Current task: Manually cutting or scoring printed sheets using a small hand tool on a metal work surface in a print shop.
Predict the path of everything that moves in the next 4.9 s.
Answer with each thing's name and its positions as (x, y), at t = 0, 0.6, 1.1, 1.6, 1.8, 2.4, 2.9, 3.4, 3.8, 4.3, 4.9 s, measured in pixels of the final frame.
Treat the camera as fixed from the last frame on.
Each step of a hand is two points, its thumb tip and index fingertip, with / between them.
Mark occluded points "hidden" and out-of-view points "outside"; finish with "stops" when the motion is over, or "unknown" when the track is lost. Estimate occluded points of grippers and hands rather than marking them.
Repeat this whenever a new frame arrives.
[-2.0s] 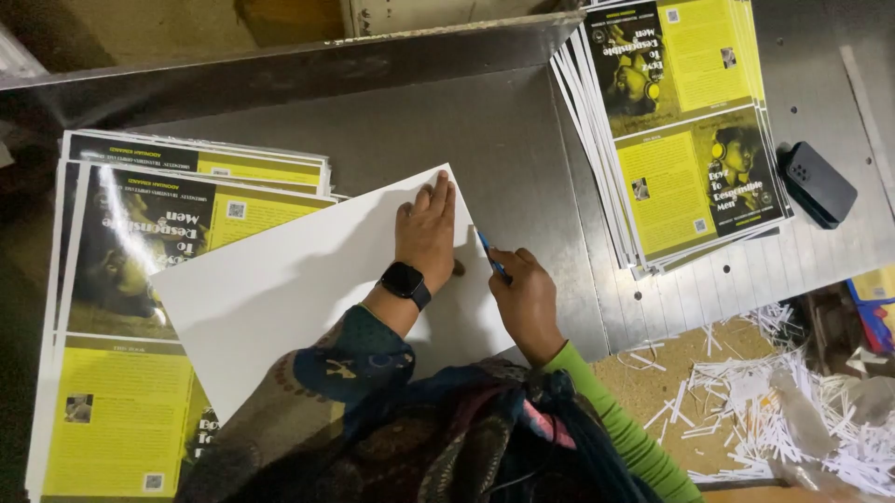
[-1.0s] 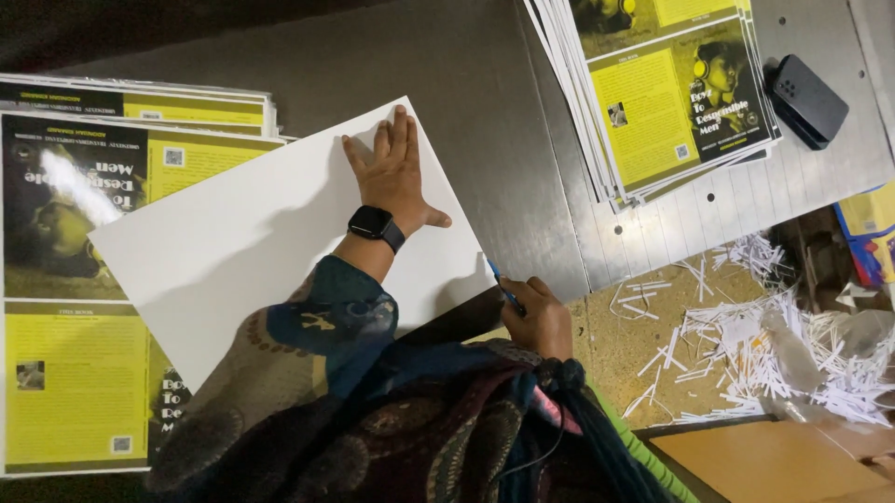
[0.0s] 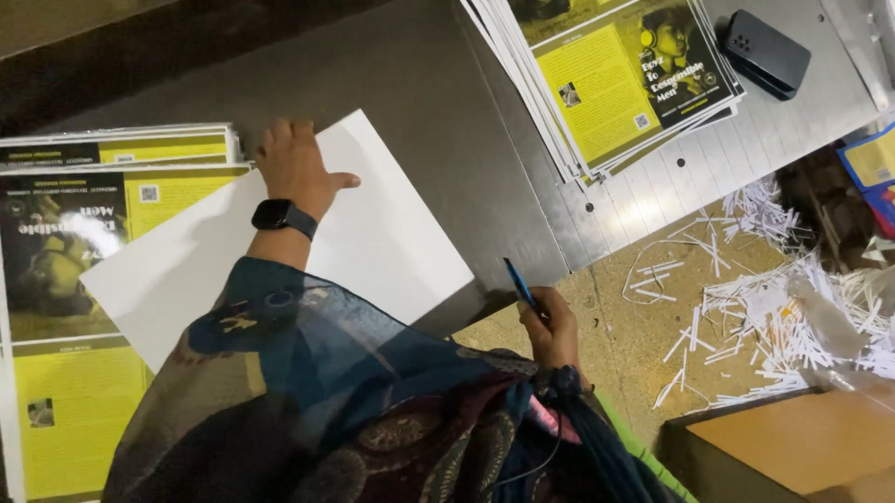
blue utility knife: (522, 286) (505, 287) (537, 231) (577, 253) (582, 311) (673, 369) (726, 360) (738, 416) (674, 399) (653, 351) (709, 355)
yellow and black book cover sheet with white back: (280, 268) (305, 292) (367, 307) (417, 336) (418, 332) (441, 340) (547, 404) (694, 395) (551, 359) (470, 339) (616, 212)
left hand: (356, 181)/(310, 129) (330, 155)/(323, 157) (411, 179)/(403, 185) (494, 223)/(482, 227) (482, 210)/(469, 212) (511, 216)/(500, 218) (621, 312)/(602, 311) (765, 418)/(710, 395) (632, 382)/(624, 279) (367, 262)/(432, 194) (306, 205)/(342, 181)
right hand: (523, 305)/(522, 295) (473, 302)/(480, 293) (492, 251)/(503, 237) (538, 272)/(546, 260) (550, 328)/(556, 317) (638, 369)/(655, 354) (703, 338)/(706, 339) (694, 413)/(706, 408) (691, 393)/(634, 365) (614, 359)/(617, 335) (662, 342)/(676, 338)

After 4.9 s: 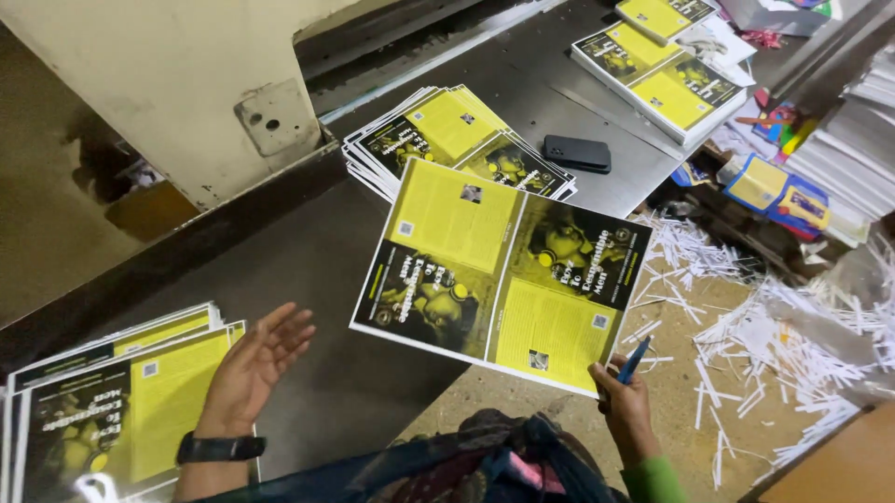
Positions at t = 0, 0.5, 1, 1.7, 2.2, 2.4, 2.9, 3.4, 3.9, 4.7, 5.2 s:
blue utility knife: (632, 363) (597, 314) (525, 223) (512, 246) (423, 309) (428, 314) (456, 294) (462, 277) (462, 282) (486, 285) (452, 309)
yellow and black book cover sheet with white back: (503, 275) (511, 209) (464, 163) stops
yellow and black book cover sheet with white back: (129, 482) (129, 482) (132, 500) (150, 482) (273, 390) (278, 400) (272, 369) (264, 337) (268, 338) (311, 332) (259, 364)
left hand: (264, 325)/(291, 307) (198, 369)/(192, 353) (272, 439)/(213, 422) (232, 455)/(203, 427) (354, 436)/(356, 404) (357, 449)/(361, 415) (169, 445)/(81, 446) (133, 456)/(116, 447) (135, 462)/(106, 451) (186, 426)/(185, 414) (112, 473)/(95, 460)
right hand: (592, 366)/(604, 360) (563, 312)/(567, 307) (493, 231)/(507, 230) (491, 261)/(493, 262) (405, 321)/(411, 330) (414, 346)/(414, 337) (432, 325)/(436, 316) (434, 306)/(439, 299) (435, 310)/(442, 304) (463, 305)/(461, 304) (431, 337)/(430, 328)

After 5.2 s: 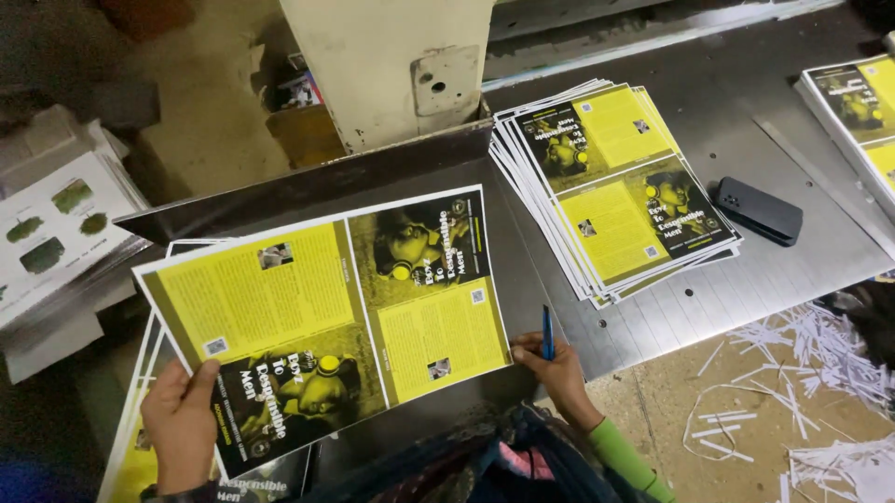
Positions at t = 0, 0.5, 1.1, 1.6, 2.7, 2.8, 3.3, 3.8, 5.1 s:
blue utility knife: (547, 334) (532, 238) (533, 240) (575, 249) (548, 351) (530, 356) (504, 350) (503, 352) (542, 377)
yellow and black book cover sheet with white back: (352, 316) (358, 353) (349, 339) (287, 336) (343, 312) stops
left hand: (215, 364)/(207, 346) (214, 370)/(211, 362) (208, 366)/(200, 347) (104, 420)/(126, 378) (470, 360)/(488, 340) (471, 359)/(489, 340) (481, 362)/(486, 338) (476, 351)/(482, 333) (455, 351)/(455, 321)
right hand: (515, 353)/(516, 342) (491, 259)/(509, 242) (529, 221)/(505, 236) (532, 249)/(525, 246) (553, 373)/(551, 353) (540, 373)/(538, 355) (511, 371)/(506, 350) (509, 375)/(504, 357) (554, 398)/(556, 386)

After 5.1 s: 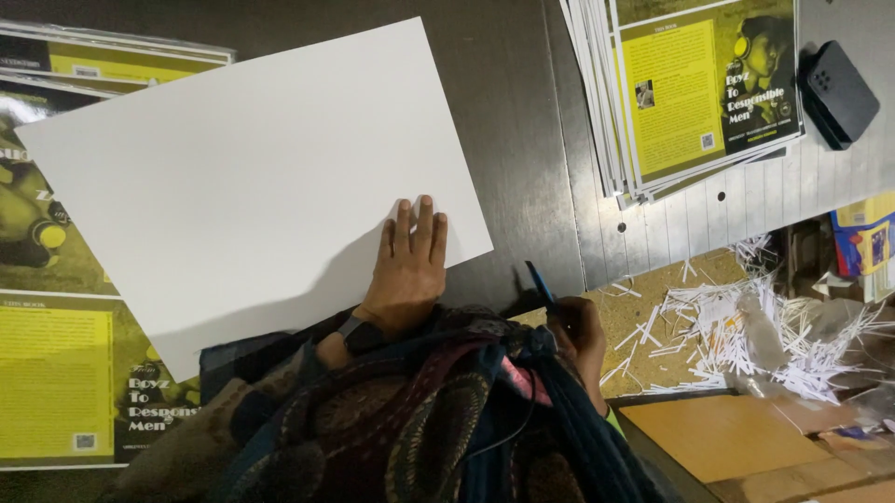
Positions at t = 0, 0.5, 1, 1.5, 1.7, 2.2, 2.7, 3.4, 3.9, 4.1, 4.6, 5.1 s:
blue utility knife: (543, 289) (540, 241) (533, 234) (563, 245) (567, 246) (556, 248) (583, 228) (505, 200) (474, 120) (471, 121) (469, 120) (471, 132)
yellow and black book cover sheet with white back: (273, 191) (287, 188) (290, 204) (311, 214) (305, 218) (334, 234) (355, 222) (307, 229) (297, 234) (298, 235) (297, 235) (288, 236)
left hand: (439, 251)/(445, 216) (346, 177)/(333, 107) (302, 74)/(294, 75) (251, 72)/(239, 73) (237, 76)/(226, 72) (302, 95)/(282, 96) (410, 103)/(388, 105) (410, 159)/(436, 95) (410, 154)/(431, 83) (406, 149)/(430, 85) (401, 144)/(431, 84) (400, 138)/(432, 86)
right hand: (553, 315)/(558, 303) (510, 270)/(508, 251) (486, 268)/(506, 233) (528, 244)/(523, 230) (533, 249)/(519, 232) (503, 258)/(518, 237) (530, 242)/(543, 223) (487, 211)/(492, 197) (477, 140)/(476, 110) (474, 141)/(470, 111) (472, 141)/(469, 114) (474, 156)/(469, 133)

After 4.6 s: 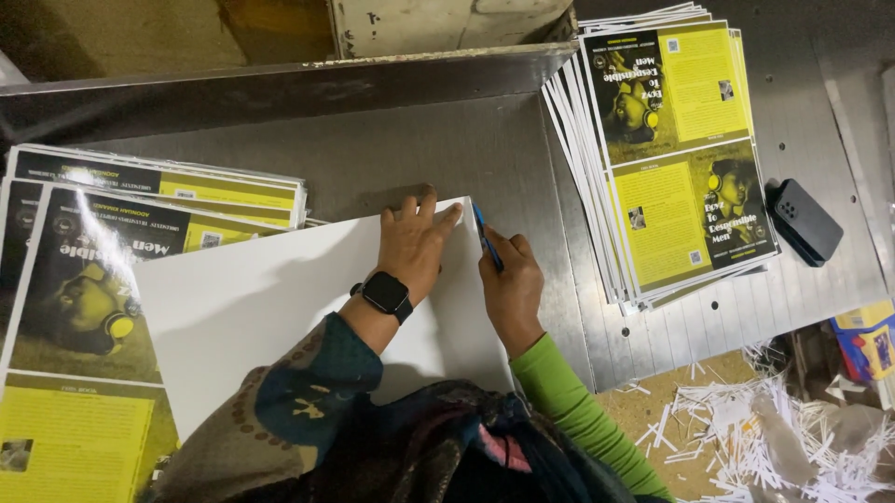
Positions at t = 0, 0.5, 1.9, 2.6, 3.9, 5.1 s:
blue utility knife: (487, 238) (488, 247) (510, 347) (520, 401) (570, 409) (630, 415)
yellow and black book cover sheet with white back: (329, 333) (321, 333) (310, 322) (307, 316) (352, 386) (483, 364)
left hand: (427, 255)/(456, 209) (427, 250)/(457, 210) (428, 240)/(455, 210) (423, 246)/(453, 205) (459, 247)/(466, 229) (461, 340)/(462, 298)
right hand: (489, 254)/(486, 233) (490, 268)/(486, 248) (514, 370)/(509, 346) (531, 436)/(517, 404) (540, 423)/(547, 424) (595, 417)/(610, 432)

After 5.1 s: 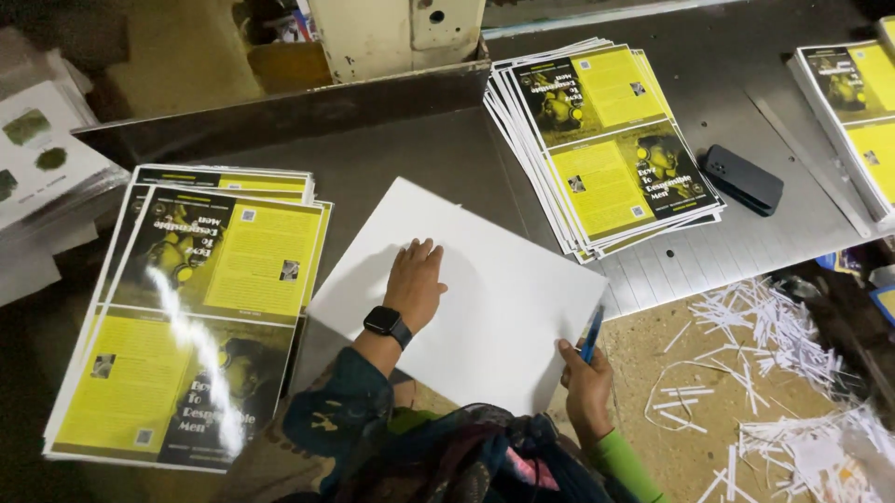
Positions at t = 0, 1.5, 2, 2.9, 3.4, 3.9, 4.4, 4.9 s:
blue utility knife: (592, 335) (433, 195) (432, 196) (465, 215) (487, 231) (510, 246) (540, 240) (528, 242)
yellow and black book cover sheet with white back: (459, 300) (436, 291) (435, 290) (434, 293) (432, 294) (432, 299) (433, 301) (430, 315)
left hand: (441, 285)/(439, 248) (441, 267)/(419, 201) (437, 265)/(419, 199) (447, 270)/(422, 204) (447, 267)/(420, 202) (449, 264)/(420, 202) (443, 260)/(415, 200) (401, 230)/(385, 221)
right hand: (562, 343)/(576, 353) (437, 203)/(426, 188) (436, 203)/(425, 191) (474, 226)/(461, 215) (500, 242)/(487, 232) (524, 258)/(511, 248) (547, 259)/(543, 248) (511, 265)/(523, 254)

